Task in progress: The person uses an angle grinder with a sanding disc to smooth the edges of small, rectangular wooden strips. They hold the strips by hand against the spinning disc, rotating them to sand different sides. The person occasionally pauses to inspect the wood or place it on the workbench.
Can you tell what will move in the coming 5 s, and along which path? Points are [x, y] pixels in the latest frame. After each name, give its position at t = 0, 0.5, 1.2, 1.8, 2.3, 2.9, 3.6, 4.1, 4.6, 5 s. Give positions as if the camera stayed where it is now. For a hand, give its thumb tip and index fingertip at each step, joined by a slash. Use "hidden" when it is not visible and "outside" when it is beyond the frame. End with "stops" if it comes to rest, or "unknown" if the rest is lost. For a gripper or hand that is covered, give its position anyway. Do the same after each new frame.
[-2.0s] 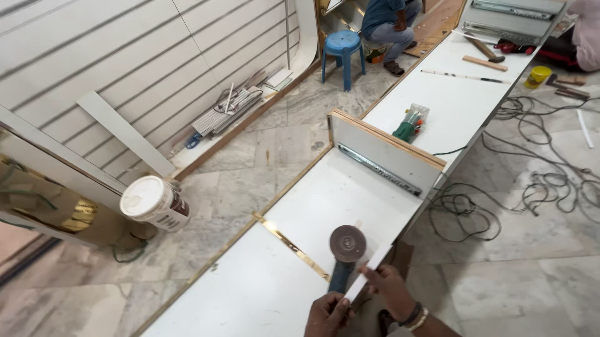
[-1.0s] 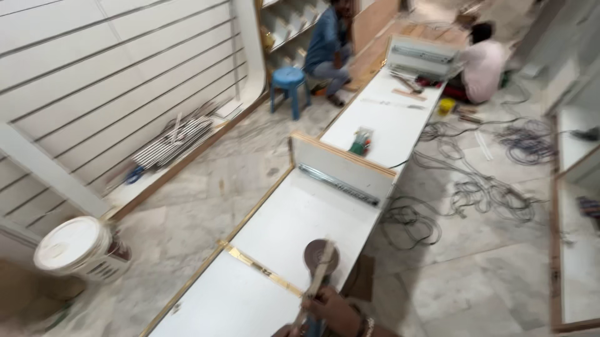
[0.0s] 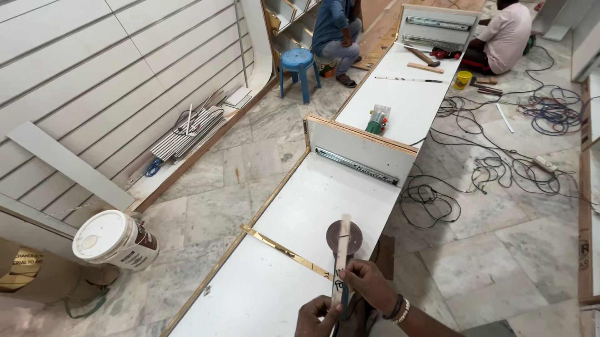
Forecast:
thin white-faced wooden strip: [340, 267] [349, 249] [370, 255] [357, 259] [332, 269] [328, 263] [348, 250] [358, 244] [323, 254] [307, 265]
left hand: [339, 304]/[336, 310] [307, 280]/[304, 273] [324, 293]/[319, 287] [318, 277]/[317, 283] [300, 274]/[299, 276] [337, 272]/[334, 275] [358, 260]/[353, 252] [363, 270]/[365, 256] [340, 272]/[336, 269] [317, 270]/[319, 271]
right hand: [343, 269]/[348, 280] [400, 240]/[386, 233] [419, 233]/[411, 209] [409, 235]/[404, 220] [388, 255]/[386, 252] [362, 290]/[359, 285] [368, 291]/[365, 284] [366, 291]/[357, 279] [357, 286]/[351, 294] [394, 270]/[387, 225]

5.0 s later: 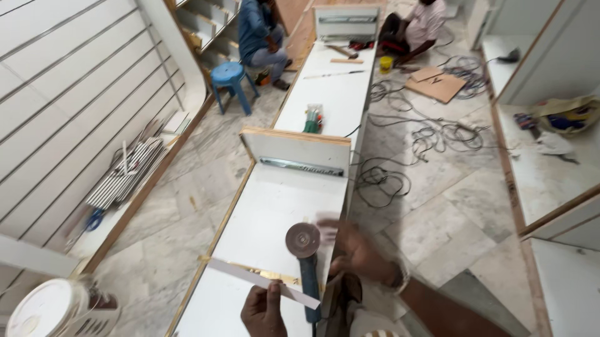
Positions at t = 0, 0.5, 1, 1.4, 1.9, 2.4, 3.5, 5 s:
thin white-faced wooden strip: [263, 283] [265, 287] [265, 277] [271, 269] [282, 267] [297, 274] [323, 266] [286, 327]
left hand: [275, 285]/[277, 285] [274, 287]/[280, 293] [278, 279]/[272, 276] [278, 279]/[278, 274] [289, 279]/[285, 276] [304, 285]/[305, 284] [306, 284]/[310, 278] [278, 316]/[275, 314]
right hand: [335, 267]/[322, 224] [372, 247]/[362, 195] [321, 286]/[315, 279] [319, 299]/[318, 300] [320, 299]/[321, 301] [318, 289]/[323, 290] [329, 275]/[327, 274] [307, 280]/[324, 276]

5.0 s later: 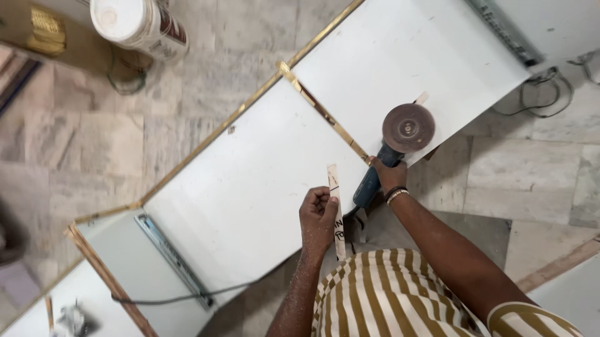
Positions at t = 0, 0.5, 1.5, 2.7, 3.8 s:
thin white-faced wooden strip: [337, 212] [330, 193] [239, 229] [269, 223] [275, 241]
blue angle grinder with sanding disc: [392, 153] [405, 160] [313, 236] [344, 243] [327, 255]
left hand: [335, 197]/[333, 192] [322, 179]/[329, 181] [226, 218]/[231, 207] [261, 210]/[263, 203] [273, 227]/[275, 222]
right hand: [373, 157]/[390, 162] [395, 174]/[392, 168] [335, 252]/[310, 217] [360, 252]/[335, 227] [341, 265]/[317, 237]

